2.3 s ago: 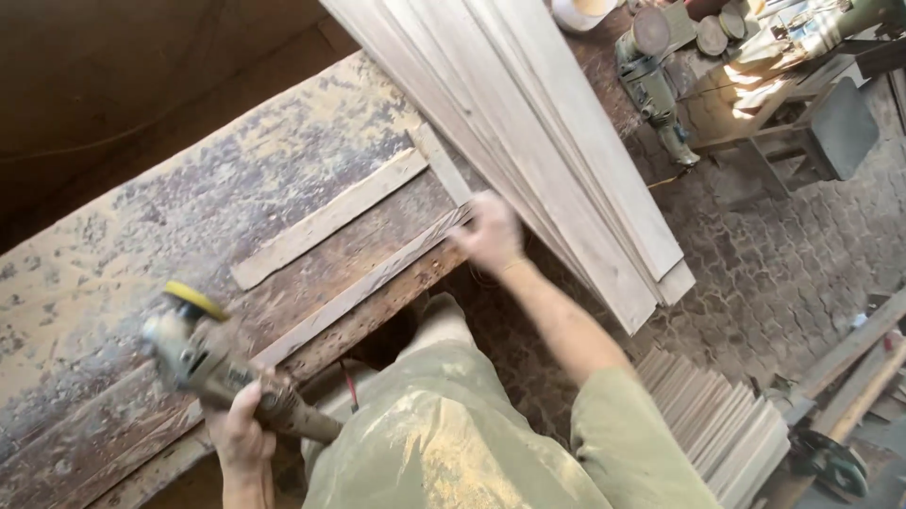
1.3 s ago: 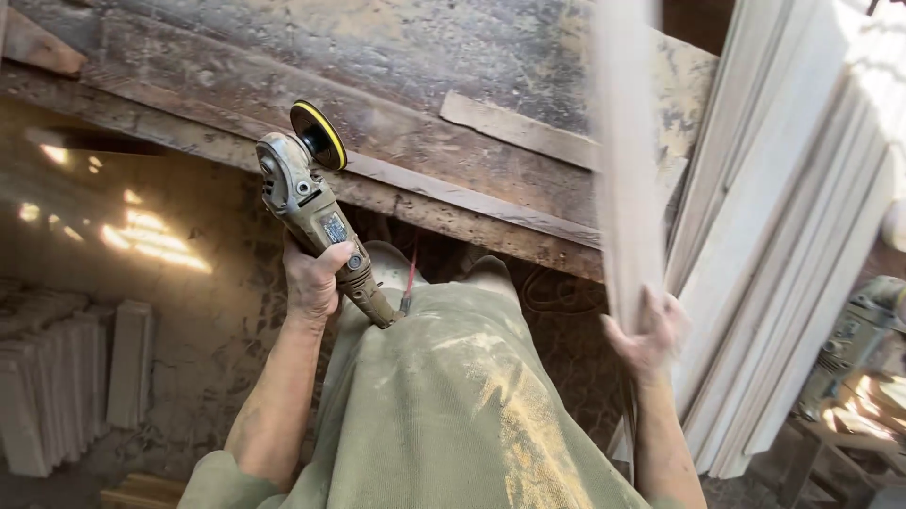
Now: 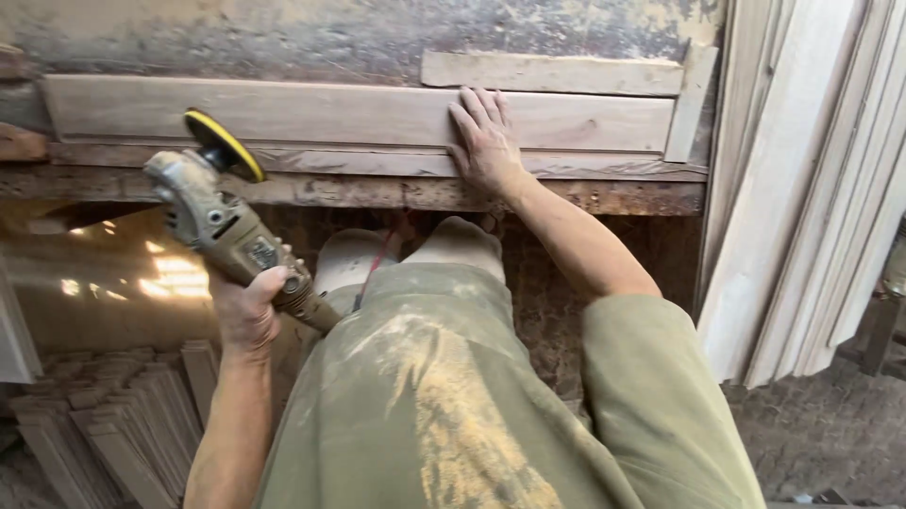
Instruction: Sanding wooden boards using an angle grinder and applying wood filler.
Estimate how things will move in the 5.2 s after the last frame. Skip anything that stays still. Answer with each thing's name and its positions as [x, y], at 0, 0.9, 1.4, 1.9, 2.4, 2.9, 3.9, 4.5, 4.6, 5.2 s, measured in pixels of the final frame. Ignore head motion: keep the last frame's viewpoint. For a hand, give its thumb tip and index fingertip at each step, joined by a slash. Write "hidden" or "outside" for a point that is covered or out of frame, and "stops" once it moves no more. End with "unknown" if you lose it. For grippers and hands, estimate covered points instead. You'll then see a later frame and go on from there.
angle grinder with yellow-rimmed sanding disc: [231, 238] [154, 122] [213, 131] [289, 103] [386, 68] [386, 68] [386, 68] hidden hidden hidden
long pale wooden board: [361, 116] [427, 119] stops
small white glue bottle: hidden hidden hidden hidden hidden hidden outside [577, 176] [561, 177] [553, 196]
left hand: [279, 275]/[236, 225] [238, 148]/[205, 143] [242, 143]/[193, 157] [440, 150]/[405, 131] [589, 192]/[555, 174] [564, 216]/[535, 202] [674, 168]/[655, 136] [597, 181]/[580, 162] [580, 182]/[565, 165] [571, 194]/[549, 180]
right hand: [453, 147]/[453, 103] [271, 249]/[298, 232] [607, 204]/[608, 233] outside [850, 65]/[854, 61] [722, 56]/[738, 24] outside [657, 109]/[670, 68] [680, 41]/[682, 23] outside

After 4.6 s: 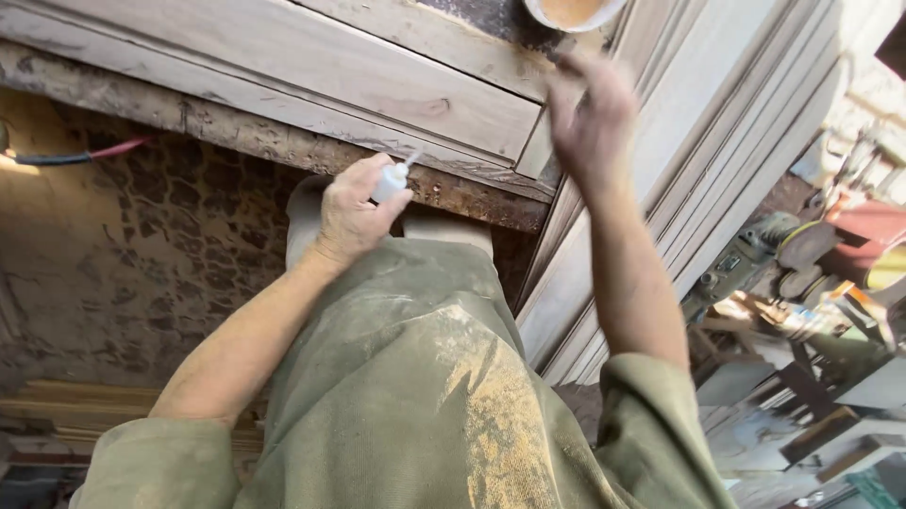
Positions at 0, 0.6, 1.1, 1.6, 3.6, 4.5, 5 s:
small white glue bottle: [389, 181] [373, 201] [374, 170] [404, 143] [367, 187] [345, 167] [358, 159]
left hand: [410, 192]/[397, 167] [395, 205]/[375, 180] [393, 179]/[376, 153] [416, 144]/[403, 136] [382, 192]/[372, 183] [370, 171]/[352, 160] [374, 164]/[363, 143]
right hand: [543, 71]/[552, 49] outside [387, 158]/[425, 92] [420, 161]/[455, 102] unknown

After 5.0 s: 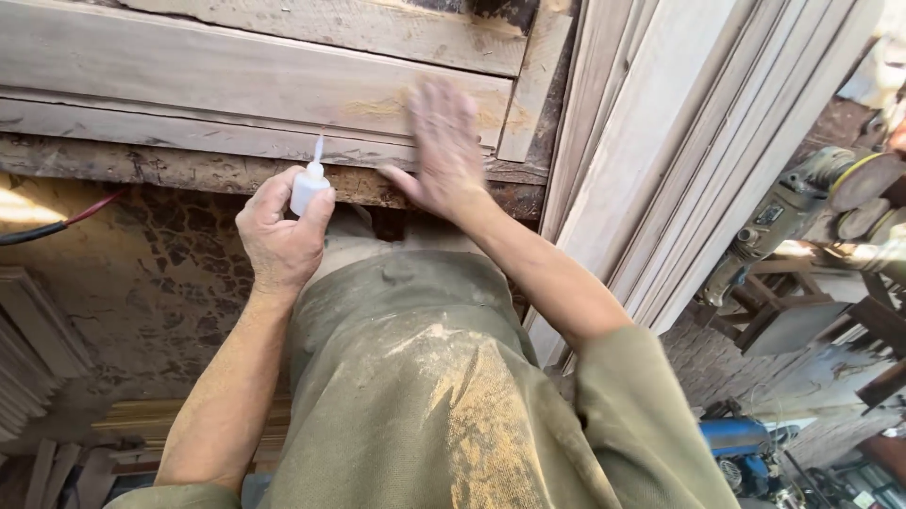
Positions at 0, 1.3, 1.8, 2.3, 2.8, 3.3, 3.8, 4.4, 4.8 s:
small white glue bottle: [309, 191] [440, 178] [378, 153] [373, 152] [369, 157] [279, 169] [243, 183] [431, 127] [404, 121]
left hand: [326, 193]/[311, 173] [453, 184]/[434, 189] [393, 159]/[377, 172] [392, 156]/[373, 172] [387, 159]/[372, 175] [298, 163]/[292, 163] [265, 182]/[244, 172] [454, 147]/[440, 101] [416, 133]/[409, 97]
right hand: [373, 164]/[408, 89] [458, 228]/[493, 180] [461, 228]/[491, 180] [462, 228]/[492, 180] [463, 225]/[493, 179] [337, 220]/[324, 163] [362, 190]/[381, 114] [516, 206]/[526, 183] [824, 79]/[856, 71]

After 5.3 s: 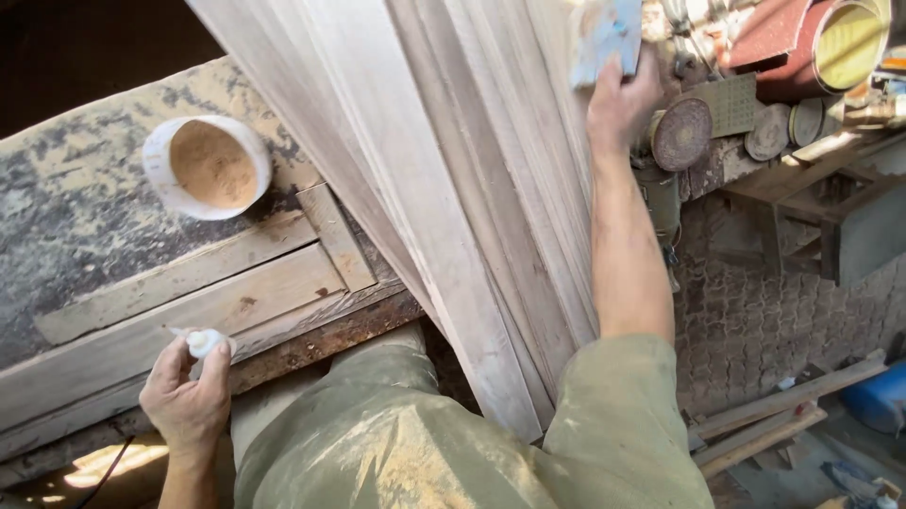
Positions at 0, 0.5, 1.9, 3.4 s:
small white glue bottle: [205, 345] [120, 400] [178, 380] [233, 347]
pale blue sandpaper sheet: [606, 38] [307, 295] [256, 321] [365, 375]
left hand: [220, 343]/[201, 323] [143, 394]/[123, 387] [201, 379]/[185, 360] [249, 349]/[249, 343]
right hand: [618, 56]/[620, 49] [326, 294]/[310, 286] [281, 328]/[254, 308] [366, 386]/[367, 365]

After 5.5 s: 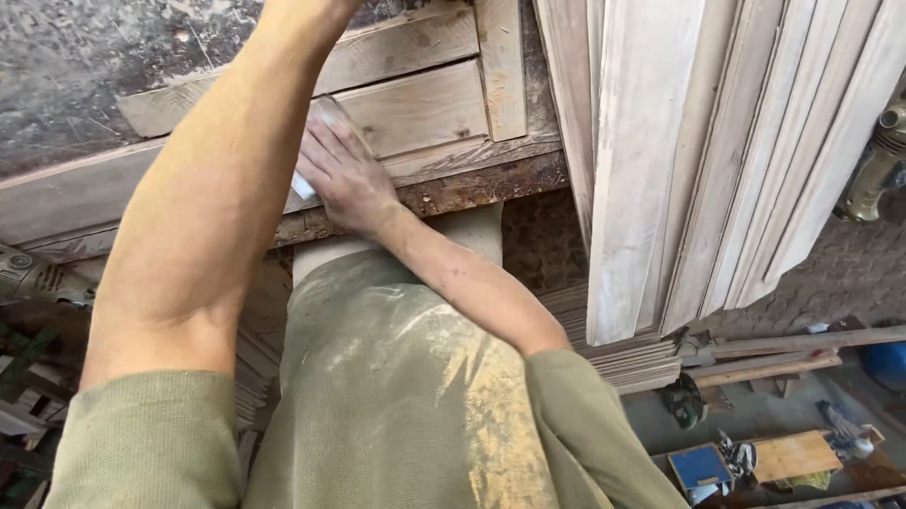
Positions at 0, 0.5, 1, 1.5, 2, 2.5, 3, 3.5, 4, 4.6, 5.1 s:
angle grinder with yellow-rimmed sanding disc: [25, 276] [25, 276] [25, 276] outside outside outside [85, 263] [237, 367] [238, 399] [115, 383] [192, 299]
pale blue sandpaper sheet: [319, 144] [327, 170] [328, 176] [506, 87] outside outside [577, 54] [726, 93] stops
right hand: [316, 167]/[282, 146] [354, 180]/[305, 162] [357, 186]/[309, 169] [487, 100]/[478, 69] outside outside [548, 84]/[582, 48] [295, 364]/[283, 309] [199, 452]/[201, 388] [115, 389]/[132, 352] [188, 307]/[213, 269]

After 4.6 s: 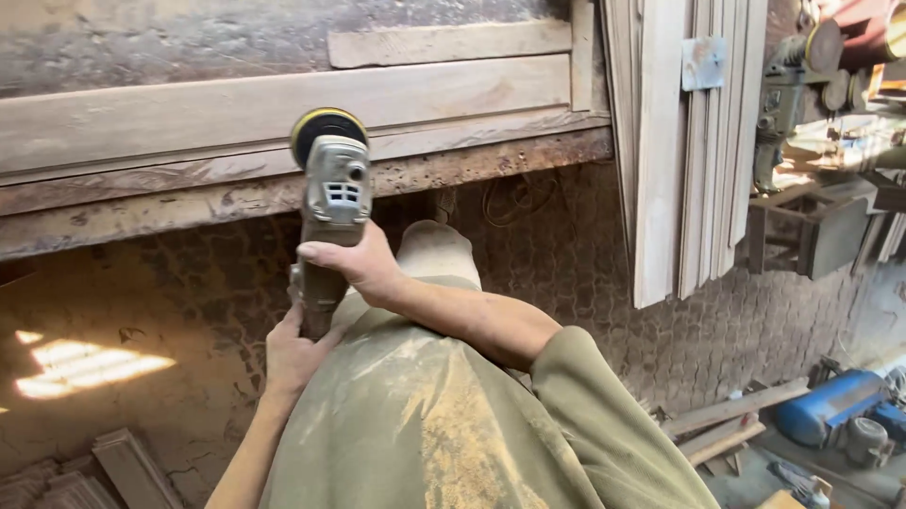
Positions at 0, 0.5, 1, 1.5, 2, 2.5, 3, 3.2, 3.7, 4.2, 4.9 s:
angle grinder with yellow-rimmed sanding disc: [333, 219] [411, 154] [519, 114] [535, 118] [551, 114] [576, 120] [586, 125] [569, 126] [579, 108] [573, 109] [198, 144]
left hand: [347, 327]/[322, 311] [386, 254]/[393, 266] [484, 216]/[493, 242] [498, 221]/[496, 241] [511, 215]/[508, 239] [519, 219]/[518, 238] [533, 226]/[526, 231] [521, 226]/[511, 241] [534, 211]/[526, 232] [527, 208]/[517, 223] [246, 234]/[259, 259]
right hand: [298, 253]/[315, 222] [377, 184]/[381, 173] [468, 171]/[461, 158] [480, 166]/[479, 151] [495, 164]/[496, 146] [521, 162]/[520, 147] [525, 164]/[528, 155] [509, 160]/[512, 156] [524, 154]/[527, 144] [511, 152]/[513, 149] [218, 175]/[230, 158]

